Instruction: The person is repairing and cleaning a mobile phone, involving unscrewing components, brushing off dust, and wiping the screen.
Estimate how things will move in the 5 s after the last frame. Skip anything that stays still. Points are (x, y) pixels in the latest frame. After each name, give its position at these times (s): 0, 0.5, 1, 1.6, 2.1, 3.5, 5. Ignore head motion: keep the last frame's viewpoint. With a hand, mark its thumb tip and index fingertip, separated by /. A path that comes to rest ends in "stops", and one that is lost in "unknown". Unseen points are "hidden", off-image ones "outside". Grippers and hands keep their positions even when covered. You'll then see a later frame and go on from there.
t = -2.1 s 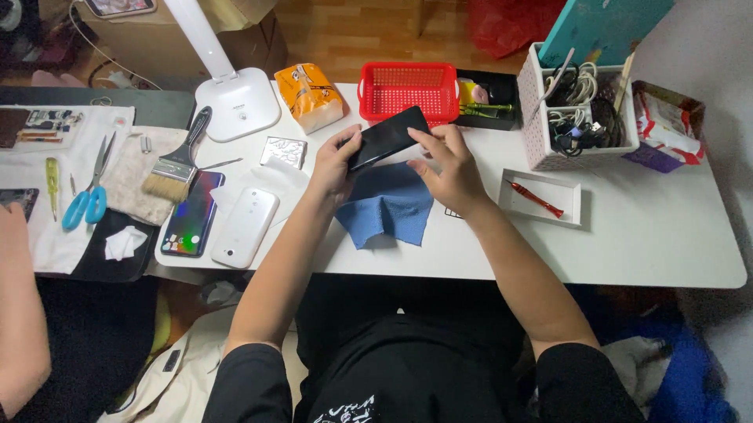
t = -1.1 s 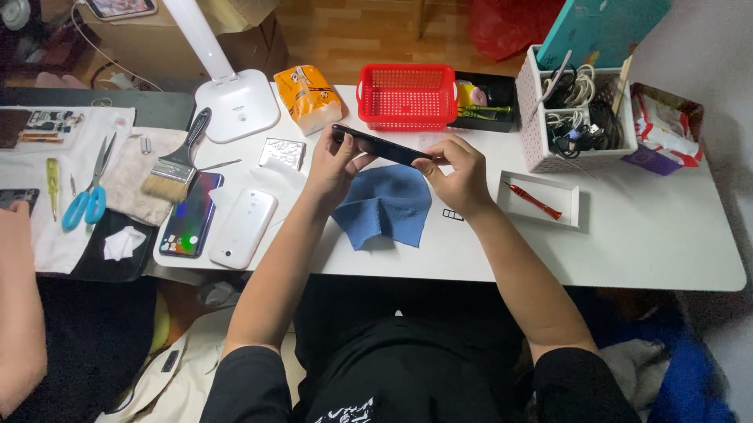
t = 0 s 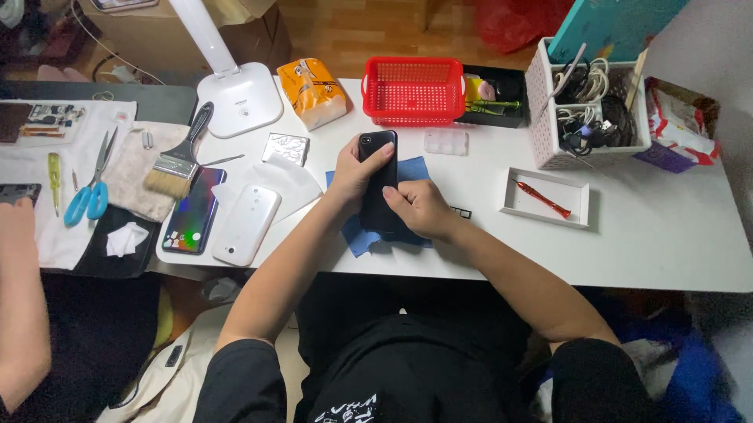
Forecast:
black smartphone: (379, 181) (375, 162) (361, 158) (362, 159) (363, 161) (376, 173) (373, 174)
small SIM card tray: (461, 213) (461, 213) (463, 217) (466, 222) (417, 159) (391, 137) (395, 136)
left hand: (389, 142)/(380, 143) (390, 142)/(381, 146) (363, 121)/(365, 138) (358, 121)/(367, 141) (355, 125)/(377, 146) (378, 136)/(392, 153) (395, 144)/(378, 145)
right hand: (386, 185)/(409, 213) (380, 195)/(405, 222) (408, 184)/(415, 185) (470, 227)/(467, 218) (422, 165)/(417, 154) (394, 136)/(394, 131) (394, 136)/(394, 131)

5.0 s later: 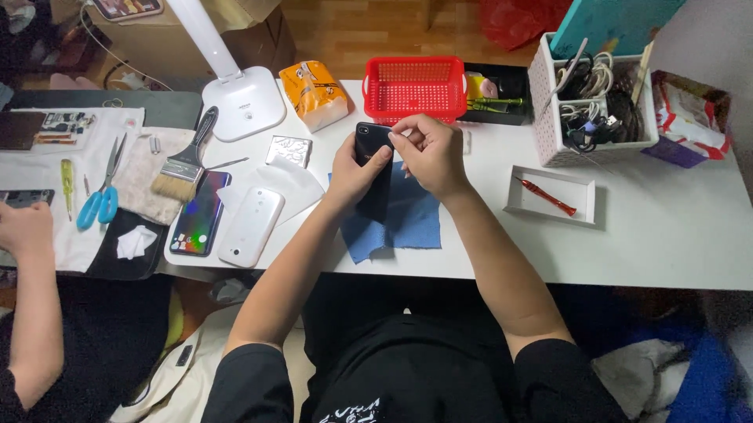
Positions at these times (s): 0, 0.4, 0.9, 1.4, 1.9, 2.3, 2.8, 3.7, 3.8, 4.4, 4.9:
black smartphone: (374, 172) (368, 164) (355, 154) (367, 163) (368, 164) (368, 166) (368, 168) (371, 175) stops
small SIM card tray: (393, 133) (390, 132) (408, 128) (385, 134) (386, 133) (389, 133) (387, 140) hidden hidden hidden hidden
left hand: (395, 141)/(379, 142) (377, 124)/(372, 137) (355, 115)/(357, 131) (371, 128)/(375, 139) (375, 129)/(377, 137) (381, 129)/(372, 134) (382, 133)/(376, 140) (397, 146)/(387, 142) (395, 147)/(386, 143) (393, 140)/(388, 139) (392, 139)/(386, 138)
right hand: (394, 133)/(394, 128) (383, 147)/(387, 122) (406, 122)/(400, 122) (390, 134)/(392, 128) (393, 132)/(392, 121) (391, 134)/(388, 125) (387, 139)/(387, 113) (383, 140)/(382, 123) (384, 139)/(381, 123) (395, 129)/(384, 123) (393, 129)/(381, 124)

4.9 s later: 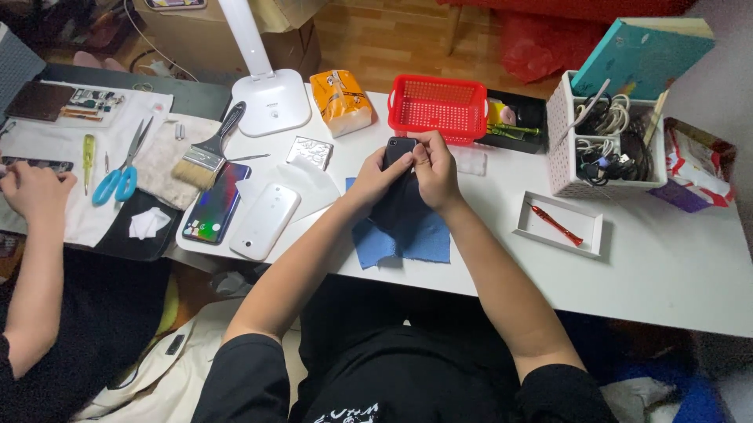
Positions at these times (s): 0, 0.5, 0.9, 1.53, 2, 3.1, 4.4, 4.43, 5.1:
left hand: (416, 152)/(407, 151) (419, 152)/(410, 151) (418, 153)/(410, 152) (417, 151)/(408, 154) (418, 151)/(409, 154) (418, 151)/(410, 154) (405, 144)/(407, 202) (405, 145)/(406, 202) (391, 140)/(432, 187)
right hand: (419, 142)/(408, 136) (416, 141)/(406, 137) (418, 142)/(408, 138) (417, 142)/(407, 135) (419, 143)/(410, 137) (418, 143)/(409, 138) (403, 151)/(403, 157) (404, 151)/(403, 158) (434, 125)/(430, 141)

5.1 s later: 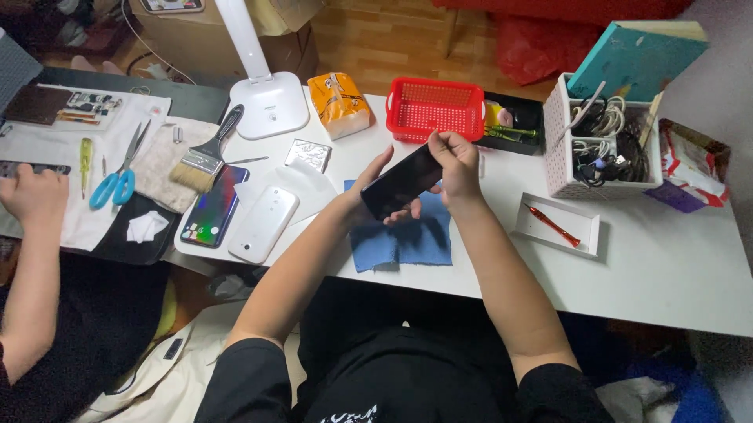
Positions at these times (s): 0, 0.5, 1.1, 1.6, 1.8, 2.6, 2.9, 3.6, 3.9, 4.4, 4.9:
black smartphone: (404, 181) (391, 145) (420, 144) (395, 131) (395, 153) (400, 170) (392, 177) (371, 203) (377, 216) (392, 194) (433, 172)
white smartphone: (264, 224) (264, 224) (264, 224) (264, 224) (264, 224) (264, 224) (264, 224) (264, 224) (263, 223) (258, 222) (342, 199)
left hand: (389, 144)/(430, 190) (365, 126)/(367, 172) (422, 170)/(417, 174) (377, 142)/(373, 139) (366, 137)/(362, 133) (371, 253)/(358, 215) (370, 245)/(352, 205) (287, 241)/(251, 220) (277, 245)/(230, 216) (260, 226)/(239, 220) (326, 169)/(309, 162)
right hand: (432, 129)/(427, 145) (400, 167)/(411, 139) (418, 137)/(440, 106) (429, 138)/(438, 117) (413, 144)/(418, 139) (388, 152)/(403, 159) (390, 151)/(395, 163) (371, 199)/(373, 158) (378, 182)/(375, 173) (412, 155)/(411, 152) (457, 139)/(457, 136)

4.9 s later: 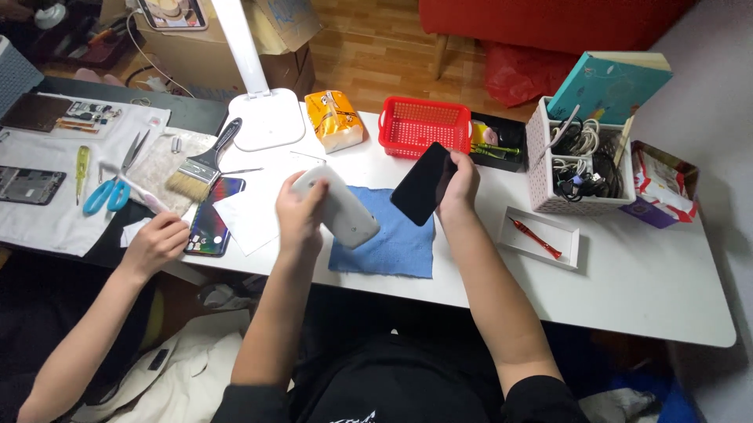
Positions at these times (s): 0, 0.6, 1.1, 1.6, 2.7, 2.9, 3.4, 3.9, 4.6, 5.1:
black smartphone: (425, 183) (409, 197) (389, 210) (386, 210) (287, 213) (265, 218) (270, 219) (271, 219) (273, 224) (276, 226)
white smartphone: (338, 207) (385, 228) stops
thin white sheet: (259, 213) (259, 213) (266, 211) (271, 224) (280, 229) stops
left hand: (323, 178)/(306, 172) (378, 183)/(387, 175) (296, 236)/(272, 229) (309, 248)/(282, 227) (274, 224)/(267, 211) (247, 224)/(244, 218) (257, 222)/(251, 215) (257, 221)/(250, 214) (292, 241)/(247, 216) (291, 242)/(256, 221)
right hand: (447, 153)/(447, 150) (419, 156)/(420, 152) (403, 164)/(397, 158) (403, 167)/(397, 162) (381, 167)/(360, 176) (388, 166)/(368, 175) (388, 166)/(368, 175) (385, 167)/(368, 177) (380, 171)/(366, 180) (380, 173)/(365, 181)

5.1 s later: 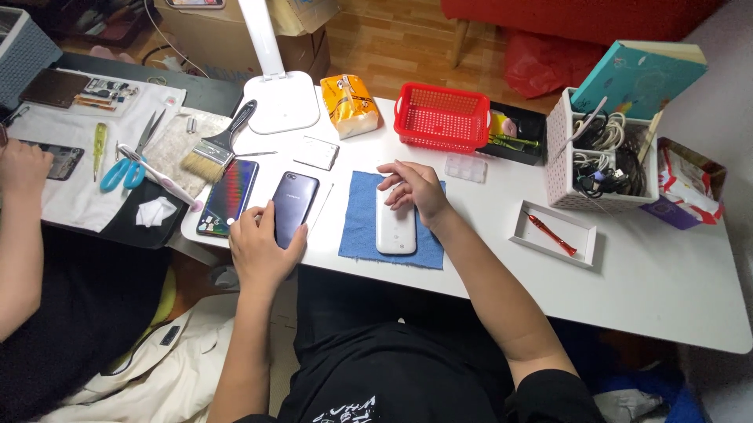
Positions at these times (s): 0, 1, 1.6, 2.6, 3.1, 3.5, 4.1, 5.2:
black smartphone: (291, 210) (292, 210) (290, 211) (289, 210) (289, 211) (289, 210) (288, 210) (268, 211)
thin white sheet: (295, 215) (295, 215) (295, 215) (295, 215) (295, 215) (295, 215) (289, 215) (272, 212)
left hand: (305, 228)/(271, 205) (301, 228)/(283, 209) (300, 239)/(266, 209) (294, 244)/(301, 236) (295, 245)/(302, 234) (298, 244)/(301, 234) (304, 213)/(306, 197) (396, 255)/(387, 224)
right hand: (397, 160)/(381, 168) (386, 169)/(376, 174) (382, 173)/(374, 177) (381, 176)/(372, 180) (381, 176)/(372, 181) (379, 178)/(372, 182) (382, 176)/(375, 179) (383, 197)/(396, 184)

